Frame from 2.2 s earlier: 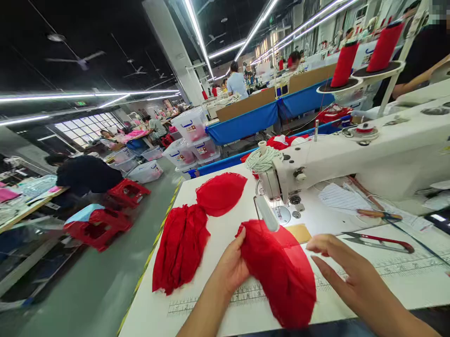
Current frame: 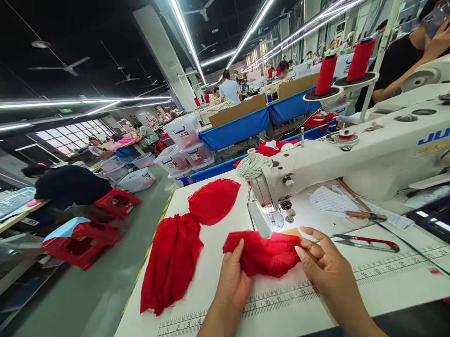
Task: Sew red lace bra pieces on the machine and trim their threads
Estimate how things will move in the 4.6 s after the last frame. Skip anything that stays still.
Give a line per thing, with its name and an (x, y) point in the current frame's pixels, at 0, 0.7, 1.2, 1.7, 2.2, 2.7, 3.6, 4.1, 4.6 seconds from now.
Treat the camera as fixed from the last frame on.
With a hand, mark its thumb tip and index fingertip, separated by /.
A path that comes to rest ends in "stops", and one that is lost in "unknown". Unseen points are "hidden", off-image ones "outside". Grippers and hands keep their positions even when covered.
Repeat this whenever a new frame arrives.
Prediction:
red lace bra piece: (264, 254) (289, 285) (301, 291) (296, 290) (295, 288) (297, 291) (296, 291) (293, 289) (297, 293)
red-handled thread snips: (367, 242) (367, 242) (367, 242) (367, 242) (365, 247) (302, 246) (294, 244) (309, 241) (365, 241)
left hand: (244, 238)/(244, 240) (264, 243)/(267, 244) (285, 245)/(288, 261) (278, 240)/(282, 254) (277, 237)/(278, 253) (278, 240)/(279, 254) (277, 240)/(282, 259) (283, 251)/(281, 256) (288, 258)/(291, 266)

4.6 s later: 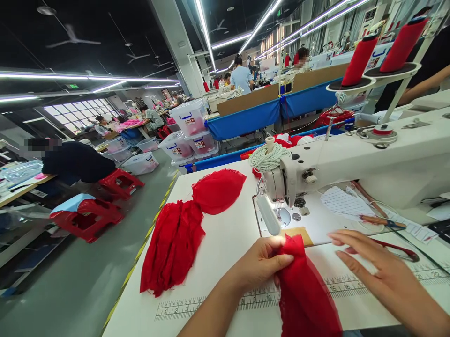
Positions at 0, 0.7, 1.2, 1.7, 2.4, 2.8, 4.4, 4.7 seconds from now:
red lace bra piece: (306, 295) (308, 305) (315, 315) (309, 315) (318, 322) (299, 318) (275, 240) (280, 229)
left hand: (299, 258)/(300, 266) (301, 272)/(299, 253) (308, 291)/(294, 297) (300, 310)/(290, 267) (307, 305)/(301, 294) (293, 299)/(288, 298) (271, 230)/(277, 225) (276, 216)/(273, 220)
right hand: (339, 251)/(327, 235) (317, 252)/(305, 248) (319, 264)/(309, 256) (319, 307)/(303, 278) (309, 268)/(317, 296) (311, 318)/(314, 334) (296, 245)/(295, 246) (308, 228)/(301, 231)

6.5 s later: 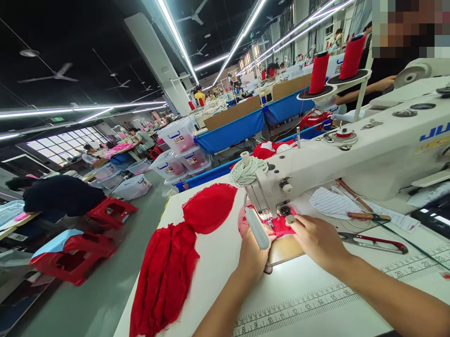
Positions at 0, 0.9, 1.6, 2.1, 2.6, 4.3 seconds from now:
red lace bra piece: (274, 227) (278, 229) (273, 231) (271, 226) (269, 229) (266, 222)
right hand: (301, 228)/(293, 235) (296, 230)/(287, 231) (292, 241)/(279, 242) stops

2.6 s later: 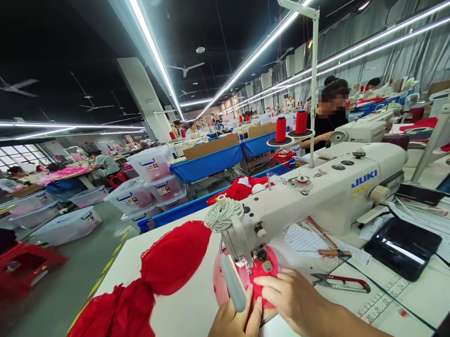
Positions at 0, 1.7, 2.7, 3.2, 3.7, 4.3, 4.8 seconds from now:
red lace bra piece: (250, 279) (246, 270) stops
left hand: (253, 313)/(256, 298) outside/(257, 289) outside/(256, 282) outside/(256, 283) outside/(255, 285) (275, 331)/(255, 286) (275, 332)/(256, 284)

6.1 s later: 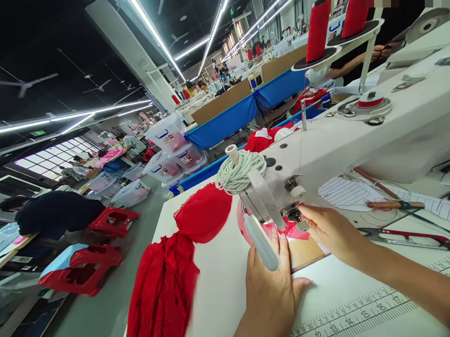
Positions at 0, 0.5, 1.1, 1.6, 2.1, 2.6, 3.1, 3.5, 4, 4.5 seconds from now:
left hand: (312, 280)/(283, 237) (309, 279)/(282, 237) (314, 287)/(281, 240) (315, 291)/(283, 243) (314, 289)/(284, 242) (313, 287)/(283, 241) (312, 284)/(282, 238) (312, 284)/(280, 238) (312, 282)/(280, 236) (307, 274)/(278, 233)
right hand: (301, 216)/(301, 228) (301, 212)/(310, 228) (302, 234)/(300, 249) (307, 241)/(290, 247) (306, 239)/(303, 254) (306, 238)/(298, 248) (304, 237)/(298, 247) (306, 237)/(299, 246) (307, 235)/(297, 244) (305, 234)/(289, 237)

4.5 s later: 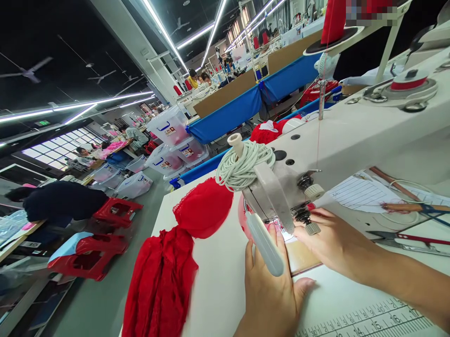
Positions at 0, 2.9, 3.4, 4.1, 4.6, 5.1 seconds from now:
red lace bra piece: (271, 222) (266, 329) (273, 303) (286, 292) (291, 298) (289, 303)
right hand: (312, 235)/(293, 237) (296, 313)/(313, 336) (295, 276)/(291, 265) (305, 279)/(305, 281) (325, 273)/(317, 261) (309, 274)/(308, 285)

